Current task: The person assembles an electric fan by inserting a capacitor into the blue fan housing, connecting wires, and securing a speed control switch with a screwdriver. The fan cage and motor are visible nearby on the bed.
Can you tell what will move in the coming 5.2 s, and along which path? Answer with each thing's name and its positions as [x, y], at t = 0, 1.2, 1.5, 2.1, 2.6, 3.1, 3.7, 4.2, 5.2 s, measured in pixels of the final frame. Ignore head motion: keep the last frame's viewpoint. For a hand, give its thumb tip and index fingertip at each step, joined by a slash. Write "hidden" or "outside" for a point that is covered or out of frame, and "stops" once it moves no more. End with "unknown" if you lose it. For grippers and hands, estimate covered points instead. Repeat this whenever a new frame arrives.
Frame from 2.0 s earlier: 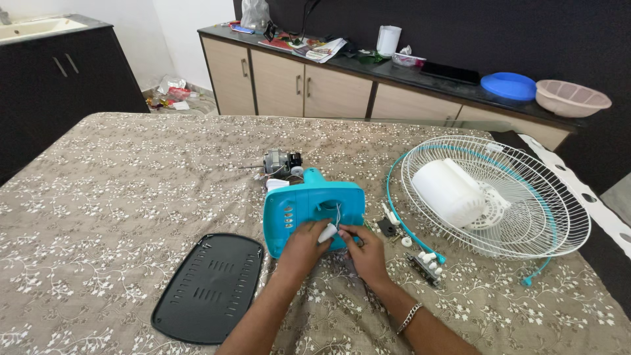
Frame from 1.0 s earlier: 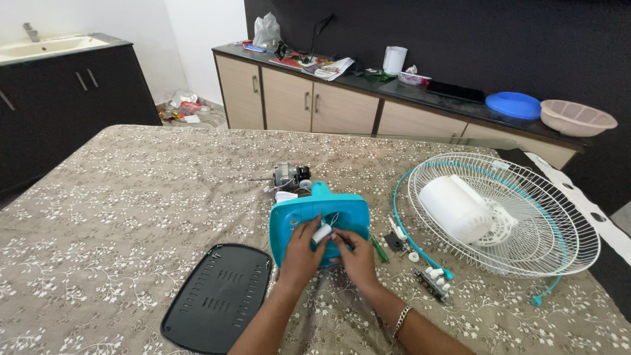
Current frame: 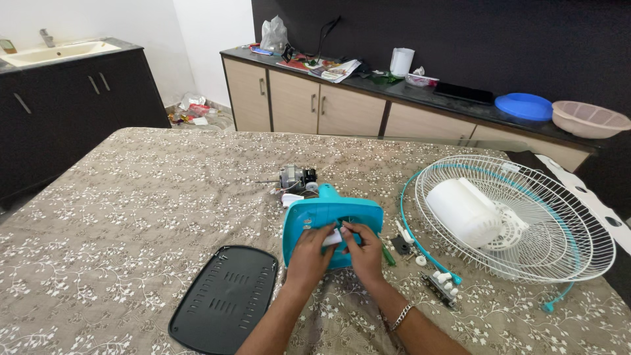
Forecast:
white cylindrical capacitor: [332, 238] [332, 237] [340, 238] [341, 241] [338, 235] [339, 234] [342, 257] [348, 256] [340, 232]
left hand: [334, 244]/[332, 225] [337, 240]/[331, 230] [340, 246]/[335, 229] [342, 250]/[339, 232] [336, 246]/[340, 228] [334, 241]/[329, 223] [337, 250]/[329, 227] [337, 266]/[347, 248] [333, 244]/[328, 223]
right hand: [345, 231]/[343, 224] [349, 232]/[348, 227] [349, 234]/[347, 230] [352, 233]/[351, 230] [350, 237]/[354, 233] [346, 237]/[347, 232] [347, 236]/[348, 232] [351, 233]/[352, 231] [335, 241]/[335, 234]

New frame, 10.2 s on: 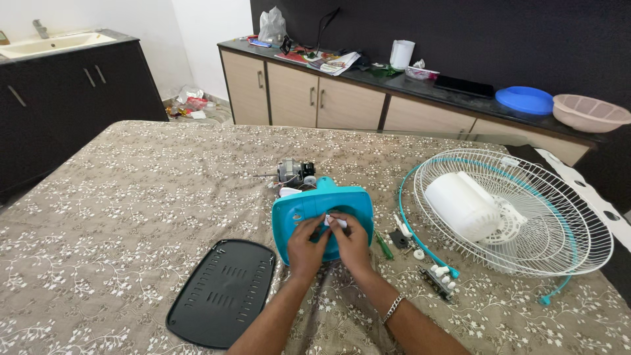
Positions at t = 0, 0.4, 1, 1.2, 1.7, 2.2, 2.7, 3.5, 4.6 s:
green-handled screwdriver: [384, 245] [384, 245] [384, 245] [384, 245] [383, 244] [382, 243] [393, 196] [341, 233] [336, 233]
right hand: [333, 221]/[330, 215] [334, 220]/[332, 218] [334, 220]/[336, 220] [334, 219]/[334, 218] [372, 222]/[382, 225] [379, 246]/[383, 238] [395, 202]/[399, 193] [335, 239]/[344, 233] [332, 243]/[324, 238]

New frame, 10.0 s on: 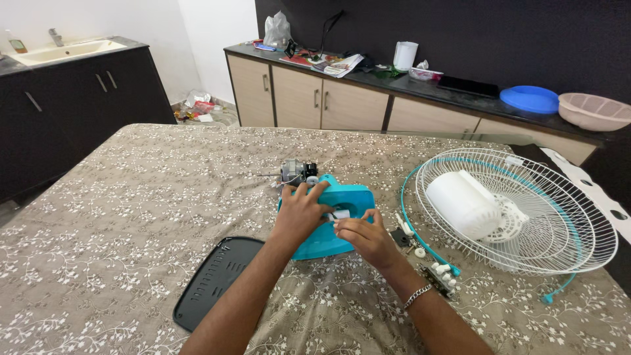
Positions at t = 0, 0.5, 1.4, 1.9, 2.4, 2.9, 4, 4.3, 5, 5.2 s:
green-handled screwdriver: [338, 223] [338, 222] [397, 240] [396, 249] stops
push-button speed switch: [440, 279] [440, 279] [440, 279] [433, 283] [400, 248] [336, 241] [339, 231] [342, 234] [344, 238] [342, 240]
left hand: [324, 222]/[330, 213] [324, 222]/[329, 212] [344, 221]/[343, 213] [360, 269]/[367, 259] [356, 256]/[358, 244] [332, 236]/[335, 225] [321, 230]/[323, 224] [321, 232]/[325, 227] [329, 235]/[332, 225] [338, 248]/[334, 224]
right hand: [342, 236]/[340, 234] [338, 234]/[339, 231] [393, 239]/[400, 236] [418, 273]/[433, 262] [405, 243]/[405, 230] [335, 245]/[343, 230] [358, 236]/[359, 221] [361, 234]/[363, 223] [355, 241]/[359, 218] [353, 244]/[354, 226]

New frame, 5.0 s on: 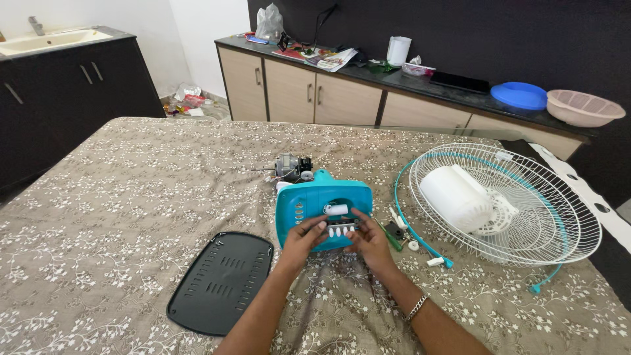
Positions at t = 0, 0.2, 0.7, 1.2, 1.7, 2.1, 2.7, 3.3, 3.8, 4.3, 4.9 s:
green-handled screwdriver: [391, 240] [391, 240] [391, 240] [382, 229] [380, 228] [383, 222] [390, 225] [362, 241] [361, 239] [356, 236] [349, 243]
push-button speed switch: [340, 229] [338, 231] [341, 237] [328, 224] [323, 228] [316, 226] [313, 223] [317, 223] [320, 227] [315, 224] [321, 230]
left hand: [323, 228]/[326, 219] [333, 241]/[328, 218] [338, 250]/[336, 227] [330, 235]/[332, 215] [308, 218]/[324, 209] [302, 216]/[322, 210] [307, 217]/[312, 207] [317, 222]/[316, 210] [320, 223]/[321, 211] [317, 222]/[313, 212] [322, 228]/[318, 215]
right hand: [349, 234]/[353, 211] [347, 237]/[348, 219] [360, 231]/[360, 212] [376, 230]/[387, 228] [381, 230]/[382, 227] [385, 221]/[387, 219] [382, 214]/[370, 216] [356, 234]/[345, 235] [352, 235]/[344, 233] [345, 239]/[347, 234] [338, 245]/[342, 238]

